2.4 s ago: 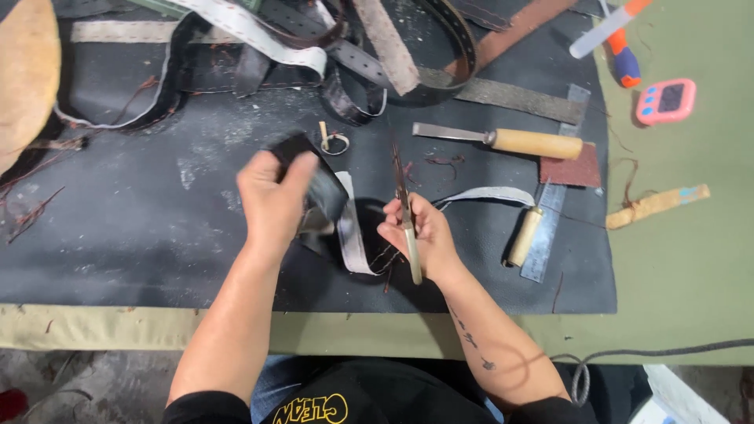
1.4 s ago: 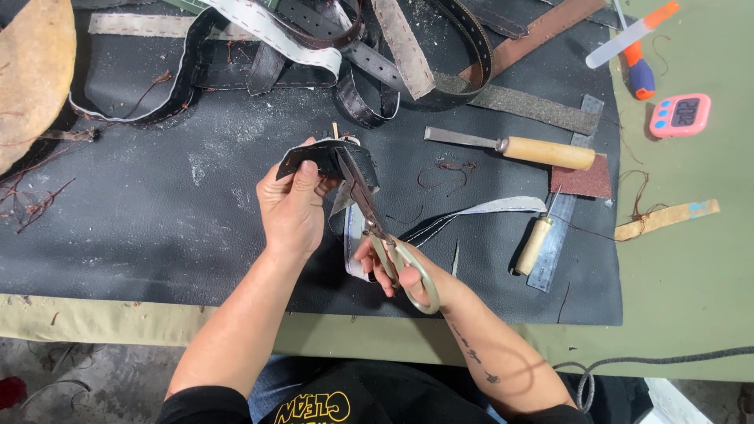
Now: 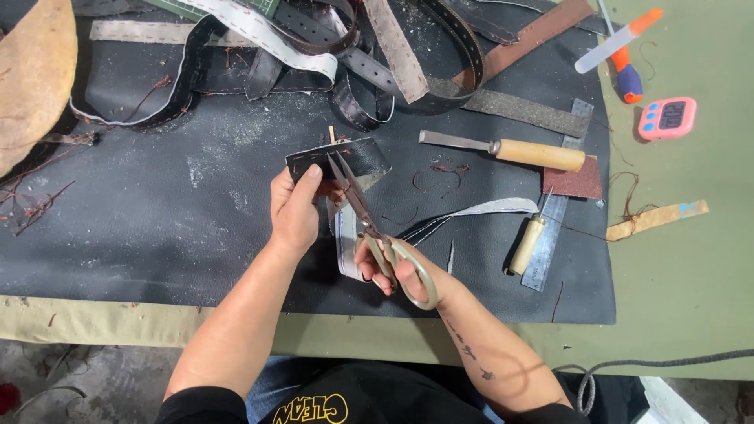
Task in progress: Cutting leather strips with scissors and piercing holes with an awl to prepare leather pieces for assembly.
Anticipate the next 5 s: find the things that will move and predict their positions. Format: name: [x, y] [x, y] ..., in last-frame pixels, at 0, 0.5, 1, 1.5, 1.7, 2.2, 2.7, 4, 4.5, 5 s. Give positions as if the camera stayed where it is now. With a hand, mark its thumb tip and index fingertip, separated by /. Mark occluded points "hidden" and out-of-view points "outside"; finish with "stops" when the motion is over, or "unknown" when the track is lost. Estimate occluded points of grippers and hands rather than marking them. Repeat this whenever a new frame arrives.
large metal scissors: [375, 233] [374, 234] [479, 198] [426, 209] [387, 224] [367, 244] [369, 237] stops
black leather strip with grey back: [351, 159] [351, 159] [373, 176] [346, 162] [328, 162] [295, 169] [314, 174] [306, 157] [311, 163] [312, 166]
left hand: [317, 166]/[331, 177] [320, 167]/[335, 181] [345, 177]/[358, 201] [310, 170]/[301, 169] [297, 164]/[285, 160] [270, 150]/[256, 148] [316, 163]/[316, 161] [279, 151]/[301, 136] [265, 154]/[288, 121] [261, 154]/[294, 126]
right hand: [408, 267]/[353, 262] [411, 263]/[354, 262] [519, 241]/[432, 222] [412, 231]/[395, 225] [410, 241]/[366, 253] [404, 256]/[357, 285] [402, 253]/[355, 278] [398, 264]/[355, 266] [401, 267]/[356, 268] [400, 270]/[356, 268]

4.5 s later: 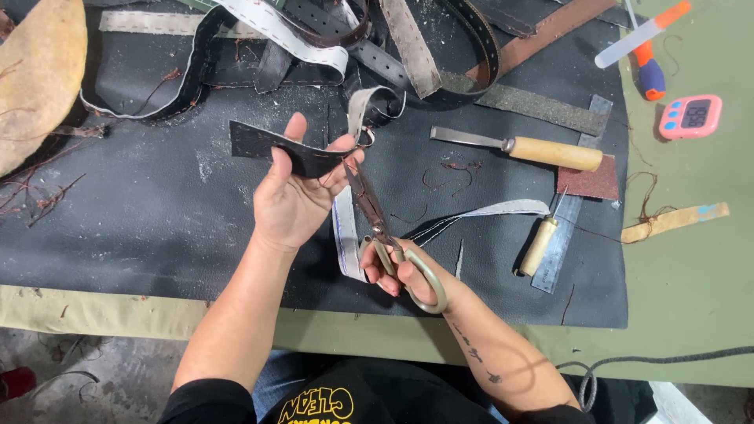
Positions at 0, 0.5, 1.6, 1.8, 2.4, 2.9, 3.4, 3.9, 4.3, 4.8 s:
large metal scissors: [383, 236] [383, 236] [472, 199] [464, 198] [384, 230] [391, 222] [404, 217] [389, 229] stops
black leather strip with grey back: [320, 160] [321, 163] [262, 128] [302, 139] [314, 148] [324, 159] [315, 148] [311, 149] [320, 155] [328, 158]
left hand: [274, 150]/[297, 117] [270, 149]/[304, 121] [268, 127]/[278, 130] [296, 137]/[306, 138] [305, 151]/[318, 150] [324, 158]/[338, 154] [314, 151]/[319, 144] [312, 142]/[316, 140] [302, 141]/[308, 143] [321, 159]/[325, 137]
right hand: [410, 268]/[364, 266] [409, 271]/[364, 266] [446, 193]/[435, 196] [435, 198]/[423, 203] [428, 273]/[362, 259] [436, 260]/[367, 251] [400, 261]/[376, 239] [390, 265]/[368, 258] stops

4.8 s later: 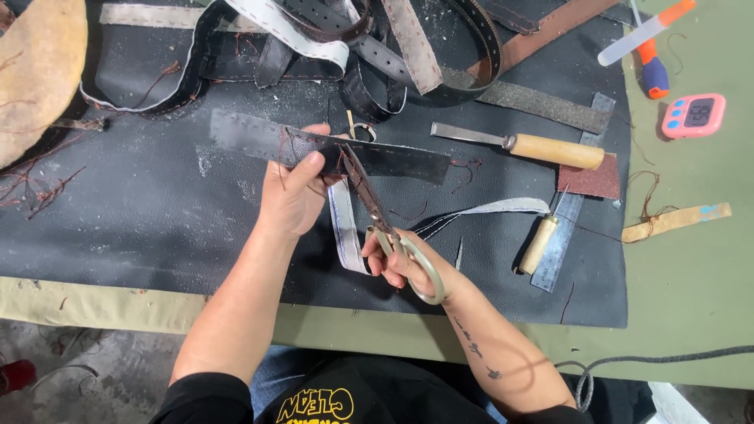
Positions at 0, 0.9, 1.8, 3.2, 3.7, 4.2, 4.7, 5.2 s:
large metal scissors: [382, 224] [392, 224] [396, 223] [384, 229] [422, 216] [445, 207] [452, 208] [429, 208]
black leather strip with grey back: [328, 152] [345, 164] [350, 163] [333, 161] [352, 183] [392, 226] [392, 228] [317, 152]
left hand: [320, 153]/[324, 131] [368, 175]/[370, 160] [351, 169]/[379, 186] [338, 156]/[337, 187] [367, 176]/[379, 167] [394, 208]/[406, 191] [403, 231]/[410, 195] [326, 154]/[345, 165]
right hand: [391, 257]/[363, 254] [396, 269]/[376, 241] [411, 265]/[374, 244] [403, 244]/[369, 265] [419, 251]/[390, 233] [402, 222]/[399, 209] [409, 221]/[417, 213] [390, 229]/[393, 218]

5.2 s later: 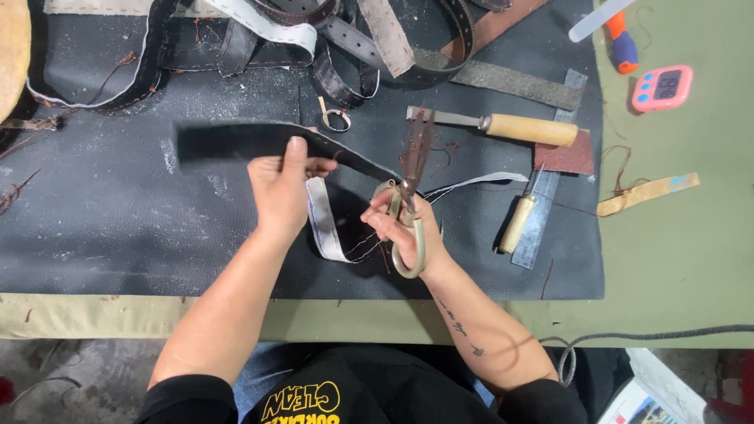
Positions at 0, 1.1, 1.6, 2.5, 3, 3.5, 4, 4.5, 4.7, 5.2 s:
large metal scissors: [408, 193] [360, 212] [362, 209] [361, 213] [369, 213] [368, 209] [443, 180] [504, 169] [540, 148] [551, 131]
black leather strip with grey back: [289, 141] [272, 132] [273, 132] [273, 149] [290, 157] [280, 156] [290, 156] [215, 121] [194, 111] [232, 117]
left hand: [298, 143]/[320, 154] [276, 129]/[287, 120] [267, 128]/[286, 111] [317, 145]/[309, 119] [323, 150]/[322, 133] [311, 146]/[324, 135] [330, 157]/[328, 174] [229, 107]/[255, 122] [162, 101]/[217, 100] [248, 119]/[246, 93]
right hand: [369, 217]/[372, 205] [371, 242]/[338, 239] [371, 244]/[342, 238] [375, 243]/[341, 243] [398, 253]/[348, 235] [398, 241]/[347, 236] [482, 209]/[402, 201] [501, 157]/[480, 153] [528, 151]/[516, 150] [506, 149]/[532, 135]

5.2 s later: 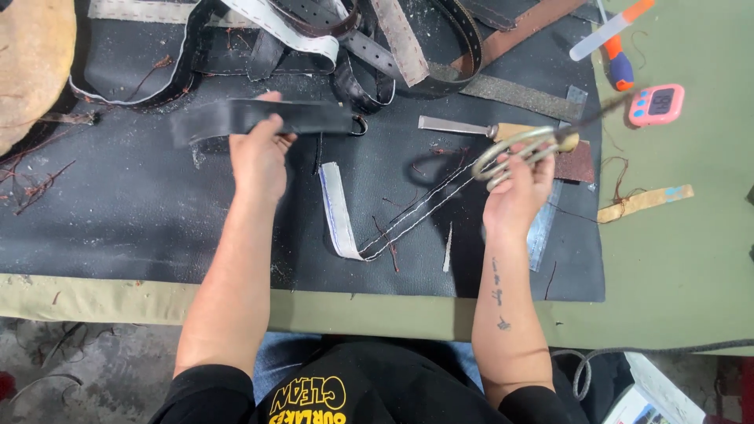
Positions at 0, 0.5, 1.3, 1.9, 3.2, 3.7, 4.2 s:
large metal scissors: [554, 139] [475, 163] [521, 156] [525, 155] [504, 145] [486, 149] [505, 154]
black leather strip with grey back: [262, 118] [311, 151] [266, 130] [264, 129] [265, 123] [266, 124] [268, 135]
left hand: [276, 120]/[275, 96] [324, 149]/[338, 131] [275, 115]/[277, 104] [272, 116]/[275, 105] [261, 105]/[233, 101] [265, 107]/[225, 108] [260, 113]/[202, 108]
right hand: [512, 155]/[536, 143] [481, 171]/[440, 168] [557, 171]/[487, 160] [550, 169]/[489, 159] [526, 163]/[466, 150] [482, 170]/[446, 157] [511, 162]/[465, 161]

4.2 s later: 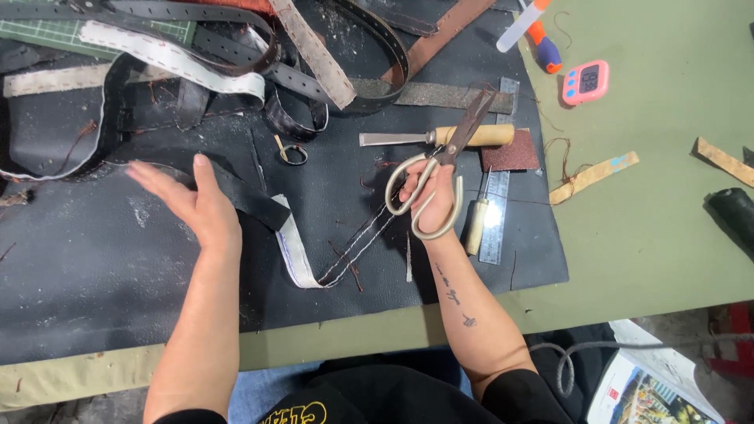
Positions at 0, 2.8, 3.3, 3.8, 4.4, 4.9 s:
large metal scissors: [445, 159] [442, 164] [442, 163] [439, 165] [421, 174] [402, 183]
right hand: [451, 167]/[410, 171] [474, 182]/[404, 171] [473, 180]/[403, 172] [466, 180]/[401, 180] [452, 206]/[382, 193] [434, 202]/[366, 208]

